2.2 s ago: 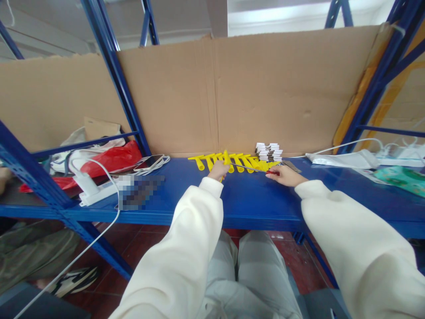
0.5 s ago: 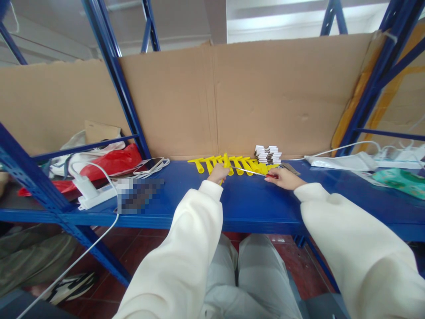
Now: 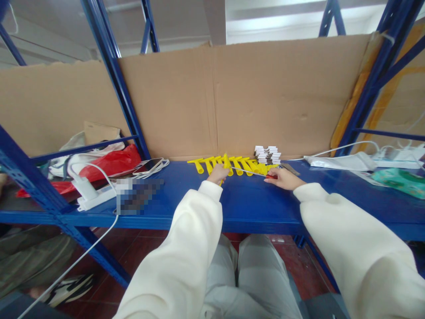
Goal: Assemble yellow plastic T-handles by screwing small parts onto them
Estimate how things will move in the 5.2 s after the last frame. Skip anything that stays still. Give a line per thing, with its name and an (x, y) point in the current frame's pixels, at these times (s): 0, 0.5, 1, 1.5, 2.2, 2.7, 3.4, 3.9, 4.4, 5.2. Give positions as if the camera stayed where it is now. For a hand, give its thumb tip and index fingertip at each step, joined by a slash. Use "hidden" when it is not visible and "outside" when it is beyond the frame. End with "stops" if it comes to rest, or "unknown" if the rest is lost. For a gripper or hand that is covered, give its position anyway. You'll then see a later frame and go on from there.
red-handled screwdriver: (264, 175) (263, 176) (264, 176) (264, 176) (274, 178) (292, 178) stops
yellow plastic T-handle: (225, 165) (225, 165) (226, 165) (226, 164) (215, 166) stops
left hand: (229, 172)/(229, 169) (228, 172)/(229, 169) (229, 171)/(231, 170) (228, 170)/(231, 170) (235, 173)/(238, 162) (241, 176)/(246, 169) stops
right hand: (262, 178)/(270, 180) (261, 178)/(269, 180) (262, 178)/(271, 181) (261, 177)/(270, 182) (279, 179)/(277, 179) (276, 172)/(275, 178) (272, 173)/(267, 175) (270, 174)/(268, 175) (252, 168)/(252, 170) (251, 172)/(250, 174)

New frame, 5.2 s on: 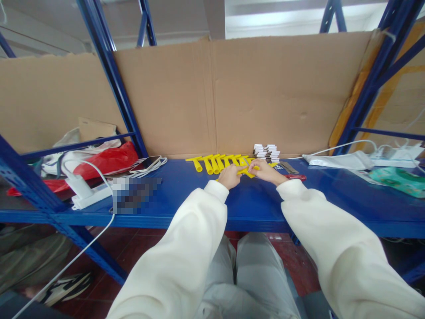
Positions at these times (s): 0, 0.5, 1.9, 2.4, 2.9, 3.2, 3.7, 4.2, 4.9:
left hand: (240, 174)/(245, 166) (240, 173)/(244, 165) (240, 174)/(247, 163) (245, 171)/(243, 157) stops
right hand: (249, 170)/(249, 173) (247, 168)/(247, 166) (253, 159)/(252, 163) (284, 169)/(278, 166) (280, 172)/(273, 168) (278, 172)/(273, 170) (276, 170)/(273, 173) (274, 171)/(273, 173) (272, 172)/(272, 172)

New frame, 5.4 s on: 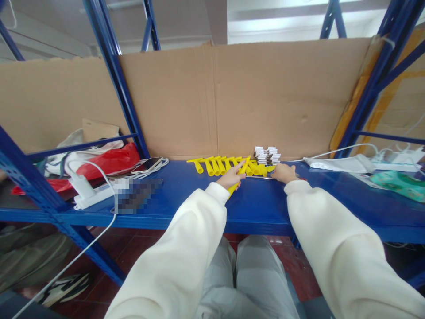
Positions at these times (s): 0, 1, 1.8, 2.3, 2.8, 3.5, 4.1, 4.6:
yellow plastic T-handle: (240, 172) (238, 183) (239, 182) (238, 182) (230, 177) stops
left hand: (245, 176)/(243, 160) (250, 177)/(247, 163) (250, 177)/(245, 165) (252, 175)/(251, 161) (240, 168)/(236, 157) (234, 169)/(233, 158) stops
right hand: (273, 174)/(273, 175) (250, 161)/(253, 164) (250, 164)/(253, 167) (250, 161)/(251, 159) (271, 165)/(268, 166) (274, 182)/(278, 181) (281, 183)/(283, 182) (281, 178)/(283, 175)

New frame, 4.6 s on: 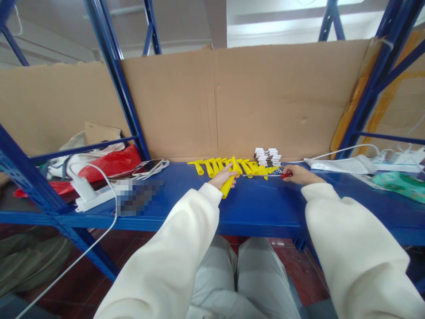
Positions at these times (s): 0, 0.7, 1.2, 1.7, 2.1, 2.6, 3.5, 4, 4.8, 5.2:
right hand: (282, 179)/(284, 176) (280, 174)/(284, 171) (278, 174)/(284, 172) (279, 174)/(283, 172) (276, 175)/(283, 174) (275, 178)/(284, 174) (273, 173)/(278, 175) (271, 176)/(279, 177) stops

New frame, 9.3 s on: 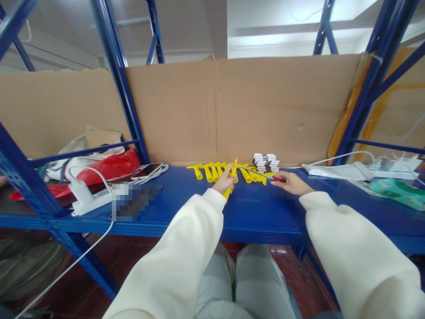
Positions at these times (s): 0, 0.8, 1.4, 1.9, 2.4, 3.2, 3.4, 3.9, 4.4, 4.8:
yellow plastic T-handle: (232, 179) (233, 179) (233, 179) (231, 180) (230, 181) (232, 184) (232, 183) (233, 185) (234, 187) (235, 188)
left hand: (236, 177)/(231, 163) (237, 178)/(232, 164) (237, 178)/(233, 164) (235, 177)/(236, 166) (235, 181)/(233, 169) (236, 181)/(234, 171) (235, 180)/(234, 171) (233, 177)/(233, 168) (234, 178)/(235, 169) (235, 179)/(238, 171)
right hand: (268, 181)/(278, 183) (268, 182)/(279, 182) (270, 183)/(277, 183) (272, 182)/(278, 182) (276, 186)/(278, 185) (274, 188)/(275, 187) (272, 188)/(274, 186) (274, 177)/(273, 178) (276, 162)/(276, 158) (266, 156)/(272, 156)

